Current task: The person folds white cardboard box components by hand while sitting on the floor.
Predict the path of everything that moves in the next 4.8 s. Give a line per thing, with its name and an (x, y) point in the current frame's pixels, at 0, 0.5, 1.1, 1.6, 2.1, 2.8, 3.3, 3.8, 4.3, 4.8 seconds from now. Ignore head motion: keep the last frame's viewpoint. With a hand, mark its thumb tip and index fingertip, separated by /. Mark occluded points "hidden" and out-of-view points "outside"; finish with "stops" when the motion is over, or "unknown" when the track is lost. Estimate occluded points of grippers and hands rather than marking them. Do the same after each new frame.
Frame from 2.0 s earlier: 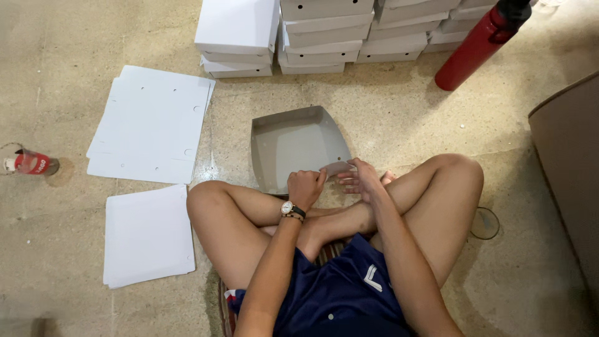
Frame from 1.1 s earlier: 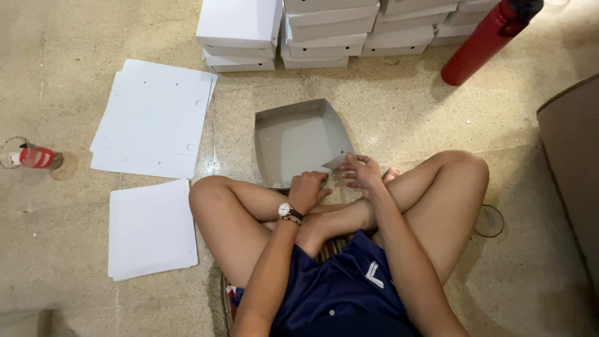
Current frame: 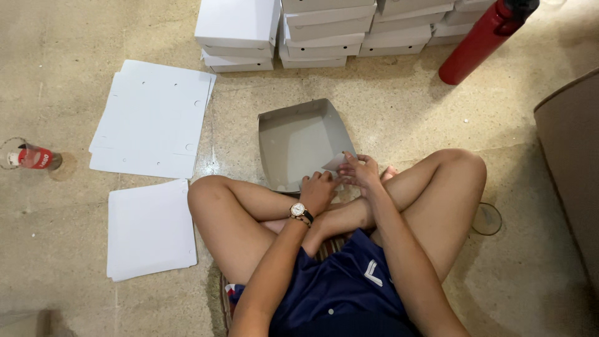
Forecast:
cardboard box tray with grey interior: (304, 144) (303, 145) (303, 142) (292, 139) (286, 134) (291, 136) (289, 135) (290, 133) (289, 127) (298, 141)
left hand: (335, 194)/(340, 182) (331, 188)/(334, 188) (315, 181)/(330, 178) (305, 169)/(315, 165) (301, 163)/(313, 156) (297, 173)/(313, 170) (314, 167)/(319, 164) (320, 158)/(327, 153) (307, 144)/(311, 141) (330, 184)/(331, 185)
right hand: (346, 152)/(354, 156) (341, 157)/(356, 158) (345, 173)/(355, 158) (343, 170)/(351, 156) (332, 196)/(328, 162) (329, 178)/(335, 154) (335, 158)/(341, 141) (320, 159)/(320, 160) (315, 168)/(320, 150) (340, 165)/(350, 157)

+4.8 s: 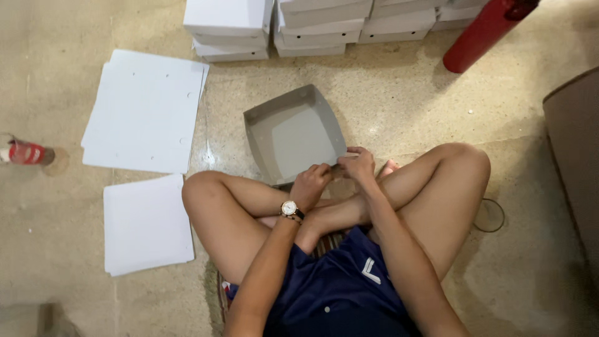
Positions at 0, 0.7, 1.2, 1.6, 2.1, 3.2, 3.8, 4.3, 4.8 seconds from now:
cardboard box tray with grey interior: (294, 135) (296, 136) (304, 138) (304, 138) (305, 136) (302, 126) (310, 127) stops
left hand: (328, 179)/(329, 180) (316, 181)/(319, 183) (325, 182)/(332, 160) (346, 180)/(344, 153) (347, 178)/(346, 153) (326, 148)/(329, 140) (330, 156)/(342, 154) (334, 165)/(348, 159) (344, 166)/(351, 162)
right hand: (338, 160)/(349, 151) (366, 156)/(361, 149) (373, 148)/(369, 142) (372, 152)/(369, 144) (367, 163)/(368, 145) (347, 144)/(358, 137) (366, 124)/(371, 128) (354, 133)/(366, 130) (375, 146)/(368, 137)

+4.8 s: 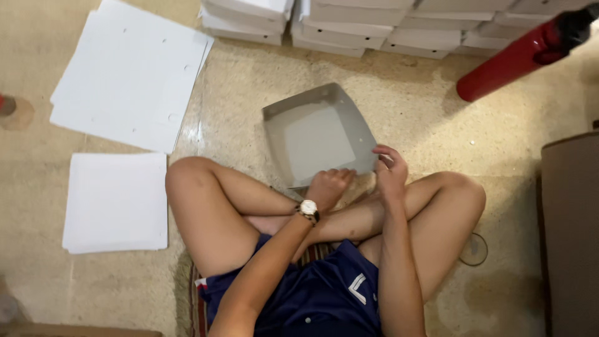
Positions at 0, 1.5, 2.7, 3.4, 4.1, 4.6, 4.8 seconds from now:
cardboard box tray with grey interior: (316, 135) (290, 141) (295, 143) (297, 143) (296, 143) (329, 120) (321, 122)
left hand: (345, 178)/(353, 175) (339, 138)/(336, 142) (332, 161)/(344, 149) (335, 161)/(345, 146) (344, 161)/(351, 145) (330, 175)/(334, 165) (320, 179)/(323, 170)
right hand: (380, 164)/(375, 153) (336, 157)/(343, 148) (345, 153)/(343, 152) (341, 151)/(343, 151) (353, 151)/(349, 151) (343, 178)/(345, 169) (332, 181)/(336, 173)

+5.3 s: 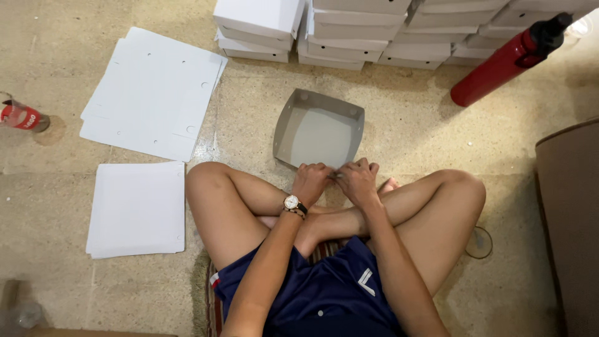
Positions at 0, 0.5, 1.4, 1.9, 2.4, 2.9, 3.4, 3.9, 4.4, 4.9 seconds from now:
cardboard box tray with grey interior: (318, 132) (328, 141) (325, 148) (365, 101) (346, 147) (345, 117) (342, 116) (339, 130) (306, 126) (311, 111)
left hand: (330, 179)/(329, 177) (304, 152)/(285, 139) (287, 162)/(285, 149) (272, 135)/(265, 109) (349, 178)/(337, 141) (313, 153)/(293, 141) (297, 86)/(282, 87) (285, 82)/(272, 77) (248, 118)/(232, 118) (73, 219)/(48, 230)
right hand: (338, 179)/(339, 175) (353, 171)/(362, 150) (363, 167)/(360, 168) (400, 155)/(405, 149) (385, 141)/(363, 140) (374, 155)/(388, 150) (398, 93)/(406, 93) (349, 125)/(365, 129) (290, 123)/(302, 107) (211, 118)/(206, 100)

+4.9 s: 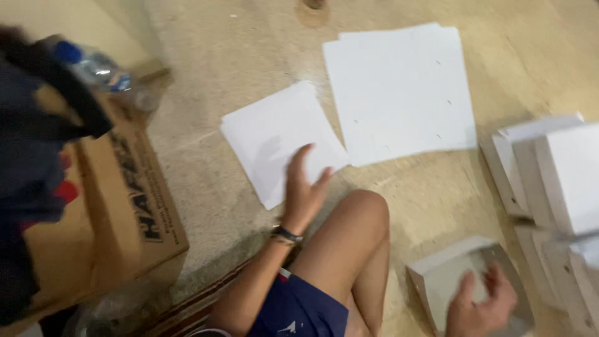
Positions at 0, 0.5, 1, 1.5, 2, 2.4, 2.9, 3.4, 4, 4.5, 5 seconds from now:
white and grey cardboard lid sheet: (284, 142) (320, 165) (325, 169) outside outside outside outside outside outside outside outside
left hand: (328, 168)/(311, 146) (301, 209)/(276, 180) (293, 196)/(285, 192) (424, 334)/(415, 333) outside outside outside outside outside outside outside
right hand: (472, 272)/(496, 265) (345, 194)/(374, 182) (372, 188)/(377, 189) outside outside outside outside outside outside outside outside

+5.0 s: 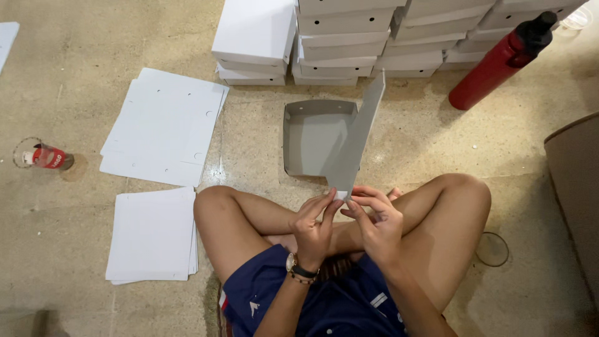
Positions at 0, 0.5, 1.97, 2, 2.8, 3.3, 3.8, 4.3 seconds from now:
white and grey cardboard lid sheet: (355, 139) (360, 152) (330, 146) (329, 145) (324, 151) (362, 160) stops
left hand: (340, 201)/(335, 190) (332, 198)/(329, 189) (333, 199)/(335, 191) (333, 198)/(335, 191) (335, 200)/(335, 200) (324, 202)/(329, 204) (357, 202)/(354, 189) (360, 195)/(358, 197)
right hand: (351, 203)/(349, 198) (346, 200)/(349, 199) (341, 200)/(341, 195) (342, 200)/(340, 195) (358, 198)/(361, 184) (379, 187)/(408, 176) (358, 192)/(380, 182) (369, 208)/(382, 186)

